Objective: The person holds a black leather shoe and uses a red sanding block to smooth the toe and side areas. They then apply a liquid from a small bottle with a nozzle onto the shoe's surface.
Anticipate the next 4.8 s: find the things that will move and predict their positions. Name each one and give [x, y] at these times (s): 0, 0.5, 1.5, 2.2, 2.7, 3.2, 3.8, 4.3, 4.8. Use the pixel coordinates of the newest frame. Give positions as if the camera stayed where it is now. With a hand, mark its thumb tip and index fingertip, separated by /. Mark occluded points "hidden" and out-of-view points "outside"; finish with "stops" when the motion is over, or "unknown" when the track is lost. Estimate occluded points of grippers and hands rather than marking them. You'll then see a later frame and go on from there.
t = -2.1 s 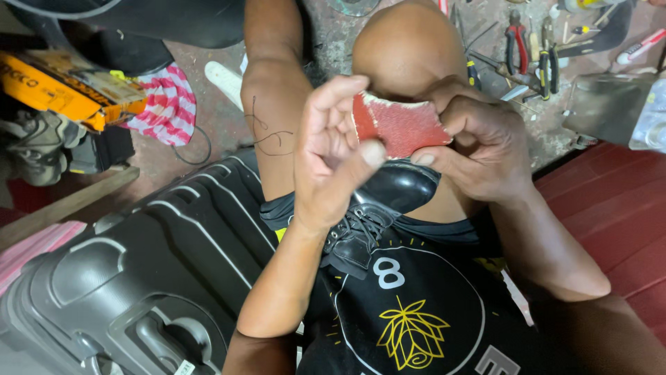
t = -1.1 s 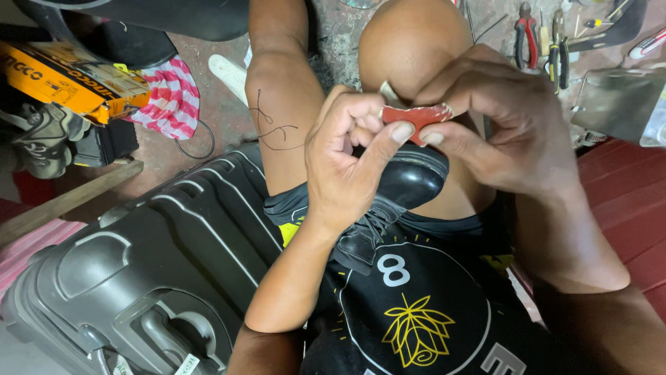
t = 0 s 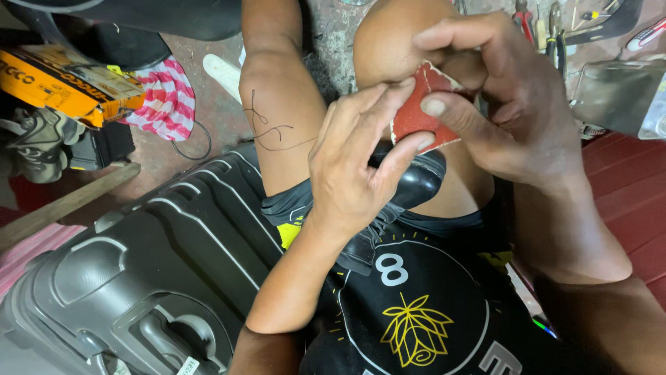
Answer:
red sandpaper piece: [427, 108] [433, 101] [444, 129] [460, 148] [452, 145] [445, 145] [456, 122] [432, 127] [461, 153]
black leather shoe: [387, 205] [387, 205] [383, 211] [373, 197] [372, 185] [371, 187] [367, 180] [366, 184] [373, 194]
left hand: [430, 139]/[405, 85] [399, 121]/[396, 106] [414, 166]/[417, 151] [410, 200]/[403, 135] [413, 177]/[406, 118] [418, 180]/[409, 117] [405, 171]/[395, 116] [405, 173]/[396, 114] [406, 191]/[398, 133]
right hand: [424, 101]/[436, 39] [411, 111]/[446, 43] [438, 162]/[419, 135] [443, 145]/[463, 133] [432, 158]/[439, 141] [426, 148]/[433, 129] [430, 129]/[446, 114] [410, 128]/[427, 109] [437, 156]/[443, 143]

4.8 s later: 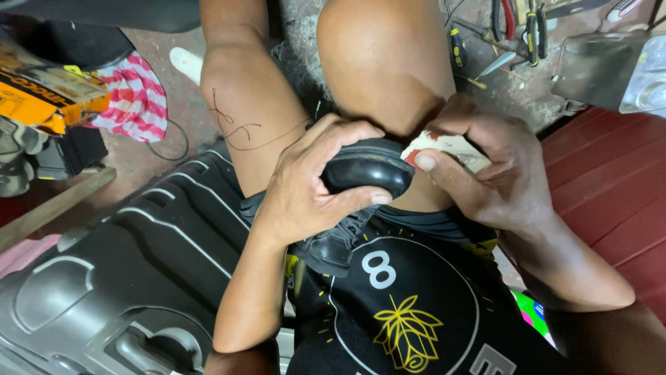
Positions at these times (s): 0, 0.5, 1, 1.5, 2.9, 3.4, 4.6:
red sandpaper piece: [443, 152] [428, 156] [433, 133] [410, 164] [393, 158] [414, 130] [363, 164]
black leather shoe: [353, 200] [360, 206] [354, 210] [352, 211] [350, 207] [350, 203] [347, 215]
left hand: [387, 195]/[375, 134] [401, 201]/[388, 134] [394, 211]/[385, 145] [399, 207]/[381, 141] [395, 201]/[380, 145] [390, 203]/[379, 150] [397, 199]/[361, 144]
right hand: [419, 156]/[425, 142] [407, 156]/[413, 139] [403, 143]/[409, 133] [392, 169]/[400, 150] [372, 157]/[381, 138] [379, 141]/[392, 128] [357, 165]/[345, 146]

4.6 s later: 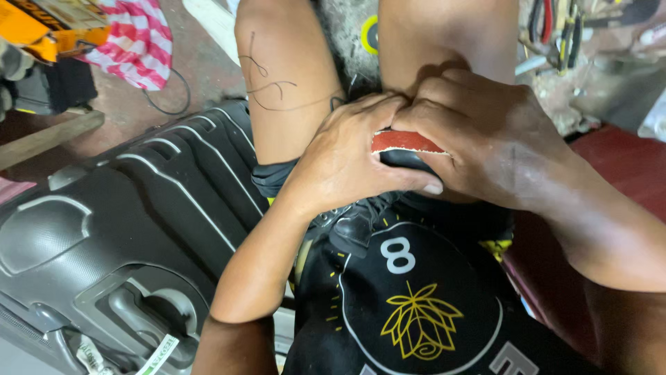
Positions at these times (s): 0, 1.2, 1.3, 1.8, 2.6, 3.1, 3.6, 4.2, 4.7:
red sandpaper piece: [409, 144] [419, 137] [429, 120] [444, 145] [441, 110] [448, 109] [409, 107] [467, 125] [464, 119]
black leather shoe: [377, 198] [373, 190] [378, 188] [379, 186] [393, 195] [393, 195] [393, 195] [389, 179] [385, 174]
left hand: [433, 186]/[403, 124] [421, 182]/[394, 130] [421, 182]/[398, 128] [424, 181]/[402, 128] [412, 132]/[397, 80] [406, 127]/[396, 115] [384, 114]/[379, 115] [417, 169]/[416, 113] [415, 162]/[413, 108]
right hand: [400, 145]/[394, 122] [404, 138]/[417, 121] [414, 122]/[425, 110] [416, 141]/[432, 127] [441, 102]/[437, 59] [427, 150]/[445, 90] [405, 159]/[412, 105] [462, 154]/[447, 93] [442, 144]/[454, 84]

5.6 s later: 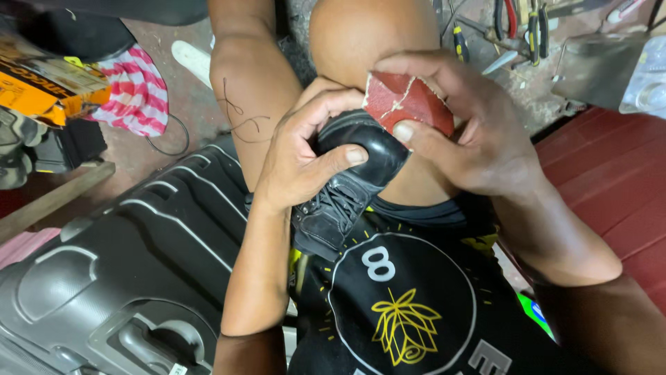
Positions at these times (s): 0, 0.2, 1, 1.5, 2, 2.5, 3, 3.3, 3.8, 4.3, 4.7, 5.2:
red sandpaper piece: [408, 104] [417, 118] [425, 101] [397, 117] [401, 125] [384, 94] [367, 81] [352, 71] [451, 77] [429, 109] stops
black leather shoe: [348, 179] [345, 180] [345, 171] [335, 174] [326, 168] [327, 171] [326, 175] [326, 176] [330, 171] [353, 173] [364, 171] [358, 167]
left hand: [365, 157]/[362, 111] [361, 152]/[360, 108] [323, 137]/[327, 92] [312, 136]/[324, 86] [303, 130]/[321, 83] [309, 135]/[326, 86] [317, 139]/[327, 94] [320, 142]/[326, 96] [335, 154]/[327, 91] [375, 140]/[343, 97] [397, 151]/[344, 84] [366, 175]/[333, 90]
right hand: [400, 131]/[395, 75] [405, 140]/[398, 85] [416, 125]/[425, 59] [380, 138]/[388, 76] [391, 150]/[399, 94] [370, 121]/[388, 59] [363, 113]/[351, 45] [352, 108]/[328, 32] [435, 105]/[446, 36] [417, 136]/[423, 74] [419, 134]/[429, 76] [418, 134]/[431, 70]

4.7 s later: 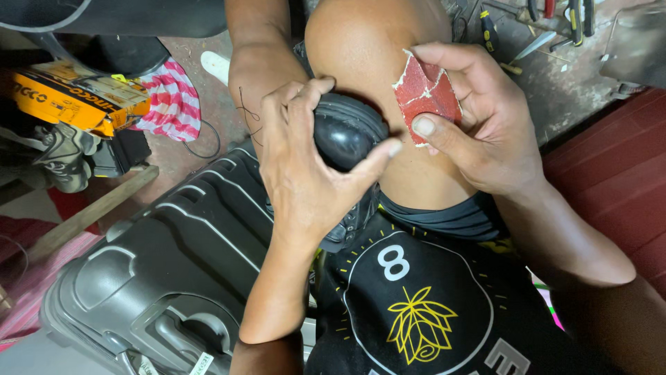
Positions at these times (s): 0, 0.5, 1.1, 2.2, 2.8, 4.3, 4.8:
red sandpaper piece: [427, 96] [428, 93] [382, 101] [405, 118] [319, 132] [373, 128] [381, 126]
black leather shoe: [347, 165] [348, 160] [344, 179] [345, 181] [334, 187] [342, 182] [343, 178]
left hand: [391, 142]/[326, 78] [363, 167]/[323, 84] [384, 166]/[331, 96] [383, 196]/[358, 125] [371, 192]/[341, 121] [374, 186]/[346, 129] [376, 189]/[344, 125]
right hand: [415, 123]/[423, 61] [415, 123]/[424, 55] [375, 130]/[357, 66] [406, 150]/[383, 93] [334, 158]/[290, 107] [380, 153]/[350, 107] [379, 157]/[341, 102]

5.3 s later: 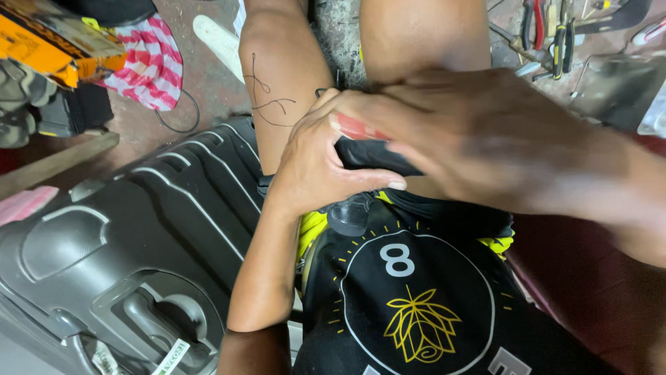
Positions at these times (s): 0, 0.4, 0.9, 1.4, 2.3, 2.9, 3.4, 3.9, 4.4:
red sandpaper piece: [366, 127] [343, 130] [365, 128] [465, 78] [482, 93] [479, 94] [477, 91] [475, 87] [472, 85]
black leather shoe: [364, 175] [362, 177] [363, 174] [377, 162] [389, 163] [391, 156] stops
left hand: [399, 182]/[375, 137] [396, 180]/[376, 140] [393, 177]/[375, 129] [404, 115]/[389, 106] [400, 114]/[402, 99] [404, 114]/[409, 95] [405, 107]/[406, 91] [395, 105]/[392, 96] [391, 126]/[375, 105]
right hand: [392, 161]/[353, 114] [391, 177]/[331, 109] [394, 165]/[341, 117] [453, 114]/[462, 34] [467, 120]/[481, 55] [464, 117]/[476, 52] [462, 115]/[478, 50] [463, 111]/[474, 42] [467, 111]/[470, 39]

